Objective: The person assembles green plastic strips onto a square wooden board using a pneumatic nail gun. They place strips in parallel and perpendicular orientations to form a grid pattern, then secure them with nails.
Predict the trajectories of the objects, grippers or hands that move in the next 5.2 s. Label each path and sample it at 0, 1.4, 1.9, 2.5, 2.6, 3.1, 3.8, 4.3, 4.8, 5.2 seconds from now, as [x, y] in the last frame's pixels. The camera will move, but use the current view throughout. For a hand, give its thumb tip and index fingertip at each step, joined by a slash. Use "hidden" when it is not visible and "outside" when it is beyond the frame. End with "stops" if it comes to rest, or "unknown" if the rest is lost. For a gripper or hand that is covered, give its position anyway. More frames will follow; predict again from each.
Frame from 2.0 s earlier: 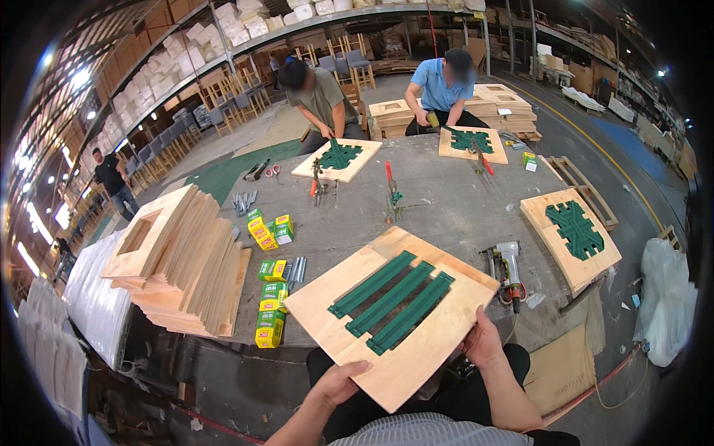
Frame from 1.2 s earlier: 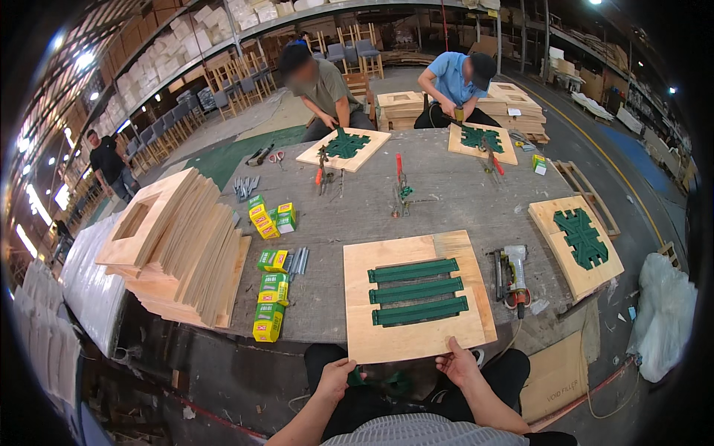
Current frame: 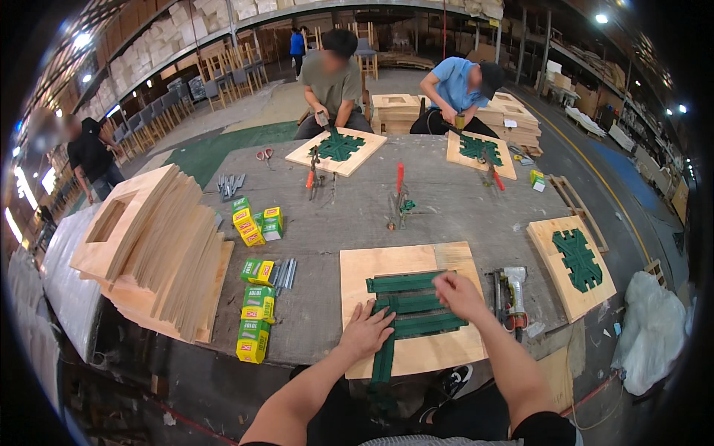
long green webbing strap: [384, 348] [389, 341] [393, 352] [423, 360] [416, 361] [411, 366] [403, 335] [396, 330] [408, 325] [414, 357]
left hand: [393, 329]/[394, 311] [392, 334]/[396, 318] [395, 328]/[398, 311] [419, 328]/[427, 306] [408, 321]/[409, 288] [405, 323]/[399, 318] [404, 320]/[400, 317] [403, 307]/[399, 309] [397, 284]/[394, 279] [401, 288]/[398, 286]
right hand: [436, 280]/[438, 289] [465, 290]/[463, 281] [460, 340]/[468, 325] [400, 380]/[398, 374] [399, 388]/[396, 387] [419, 389]/[423, 381] [401, 330]/[396, 334] [408, 330]/[398, 332] [405, 358]/[405, 351] [402, 292]/[395, 288]

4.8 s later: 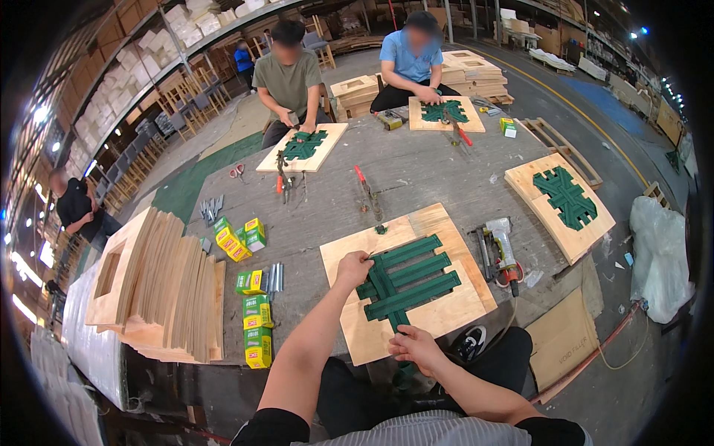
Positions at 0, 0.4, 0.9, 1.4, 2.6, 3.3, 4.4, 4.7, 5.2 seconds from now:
long green webbing strap: [390, 301] [406, 333] [392, 330] [383, 293] [388, 290] [391, 298] stops
left hand: [374, 263]/[372, 260] [379, 266]/[377, 265] [364, 254]/[362, 258] [364, 249]/[361, 238] [367, 249]/[366, 242] [365, 254]/[368, 244] [339, 252]/[340, 247] [363, 267]/[362, 256] [377, 270]/[372, 254]
right hand: [397, 334]/[399, 327] [379, 271]/[372, 268] [373, 269]/[364, 272] [379, 323]/[376, 315] [385, 328]/[384, 323] [375, 253]/[374, 249] stops

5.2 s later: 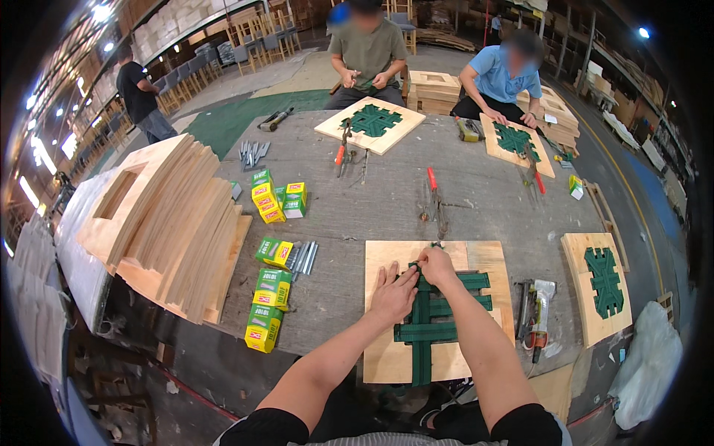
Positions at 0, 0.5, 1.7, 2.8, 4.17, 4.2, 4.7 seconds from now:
long green webbing strap: [421, 320] [428, 320] [415, 321] [425, 323] [427, 332] stops
silver pneumatic nail gun: [537, 313] [537, 313] [526, 305] [440, 284] [433, 291] [432, 291] [451, 288]
left hand: [417, 288]/[418, 270] [424, 288]/[423, 267] [403, 272]/[409, 258] [412, 281]/[418, 269] [409, 286]/[414, 278] [407, 286]/[413, 278] [424, 393]/[432, 392]
right hand: [420, 262]/[421, 259] [433, 259]/[435, 253] [522, 284]/[527, 283] [425, 271]/[431, 262] [421, 279]/[425, 270] [422, 279]/[426, 269] [434, 274]/[439, 265]

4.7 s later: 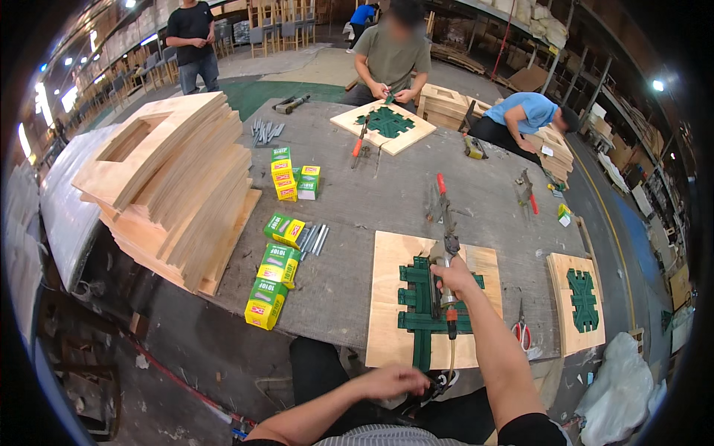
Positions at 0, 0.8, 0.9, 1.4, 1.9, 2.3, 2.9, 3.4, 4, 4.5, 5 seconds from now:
long green webbing strap: [423, 320] [421, 338] [407, 344] [415, 330] [411, 339] [410, 341] [412, 336] [408, 334] [407, 338] [410, 336] [418, 338]
silver pneumatic nail gun: [447, 279] [498, 298] [492, 297] [492, 297] [492, 297] [492, 297] [492, 297] [492, 297] [486, 293] [491, 326] [437, 367]
left hand: [419, 378]/[424, 379] [417, 391]/[417, 397] [415, 401]/[416, 408] [394, 390]/[395, 380] [397, 365]/[424, 348] [395, 364]/[424, 356] [399, 393]/[423, 386] [410, 368]/[410, 360] [397, 358]/[400, 345] [394, 357]/[408, 347] [399, 355]/[404, 341]
right hand: [430, 266]/[434, 259] [491, 283]/[493, 289] [458, 315]/[453, 327] [415, 347]/[407, 355] [408, 373]/[399, 381] [407, 383]/[399, 393] [403, 376]/[400, 378] [397, 369]/[394, 364] [486, 291]/[494, 288] [488, 313]/[493, 312] [427, 359]/[430, 356]

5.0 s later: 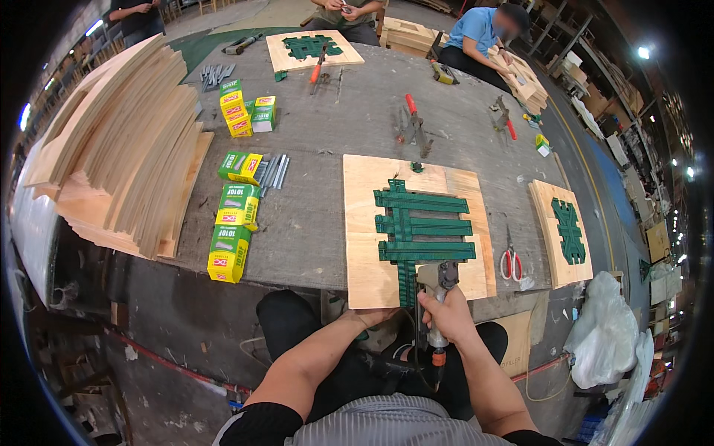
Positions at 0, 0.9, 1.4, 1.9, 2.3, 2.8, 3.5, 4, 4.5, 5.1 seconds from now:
long green webbing strap: [406, 273] [402, 270] [403, 283] [382, 270] [380, 267] [375, 268] [396, 293] [389, 271] stops
silver pneumatic nail gun: [435, 303] [421, 308] [460, 315] [438, 303] [430, 300] [458, 298] [496, 245] [506, 245] stops
red and white handled scissors: [510, 256] [510, 256] [510, 256] [510, 256] [510, 256] [510, 256] [510, 256] [522, 259] [443, 277] [428, 273]
left hand: [387, 294]/[391, 277] [404, 301]/[398, 291] [412, 284]/[412, 291] [406, 230]/[408, 246] [405, 228]/[409, 244] [396, 227]/[399, 244] [396, 316]/[402, 319] [397, 235]/[405, 247] [398, 233]/[401, 246] [406, 244]/[408, 257]
right hand: [420, 294]/[424, 292] [408, 299]/[411, 292] [440, 303]/[443, 299] [415, 293]/[420, 291] [408, 295]/[414, 293] [430, 276]/[430, 276] [479, 230]/[487, 236] [516, 267]/[522, 250] [443, 289]/[446, 265] [427, 281]/[423, 263]

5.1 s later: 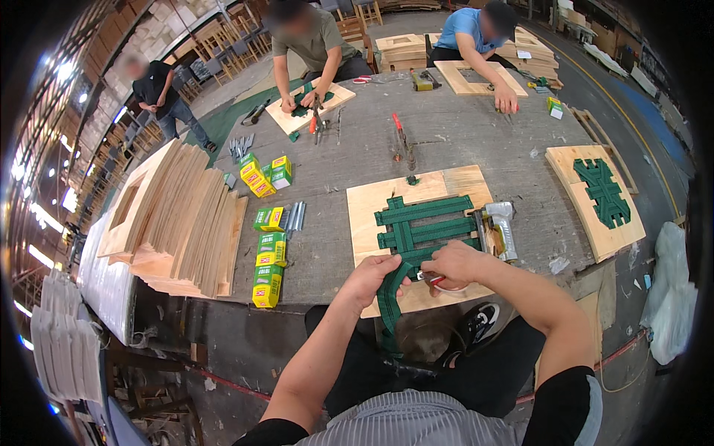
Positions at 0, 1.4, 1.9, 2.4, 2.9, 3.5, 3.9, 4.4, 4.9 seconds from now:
long green webbing strap: [389, 285] [380, 344] [407, 313] [400, 321] [444, 302] [455, 295] [447, 277] [447, 262] [450, 260]
silver pneumatic nail gun: [496, 232] [521, 229] stops
red and white handled scissors: [433, 278] [548, 238] stops
left hand: [400, 254]/[407, 266] [378, 315]/[381, 307] [407, 290]/[417, 251] [386, 313]/[372, 317] [429, 286]/[436, 273] [446, 258]/[440, 252] [449, 261]/[444, 257] [455, 246]/[450, 247] [436, 214]/[437, 209]
right hand: [439, 285]/[434, 270] [521, 226]/[533, 218] [403, 309]/[402, 293] [417, 336]/[421, 298] [446, 316]/[441, 313] [460, 317]/[468, 305] [444, 282]/[448, 269] [458, 251]/[457, 258] [448, 286]/[448, 280]

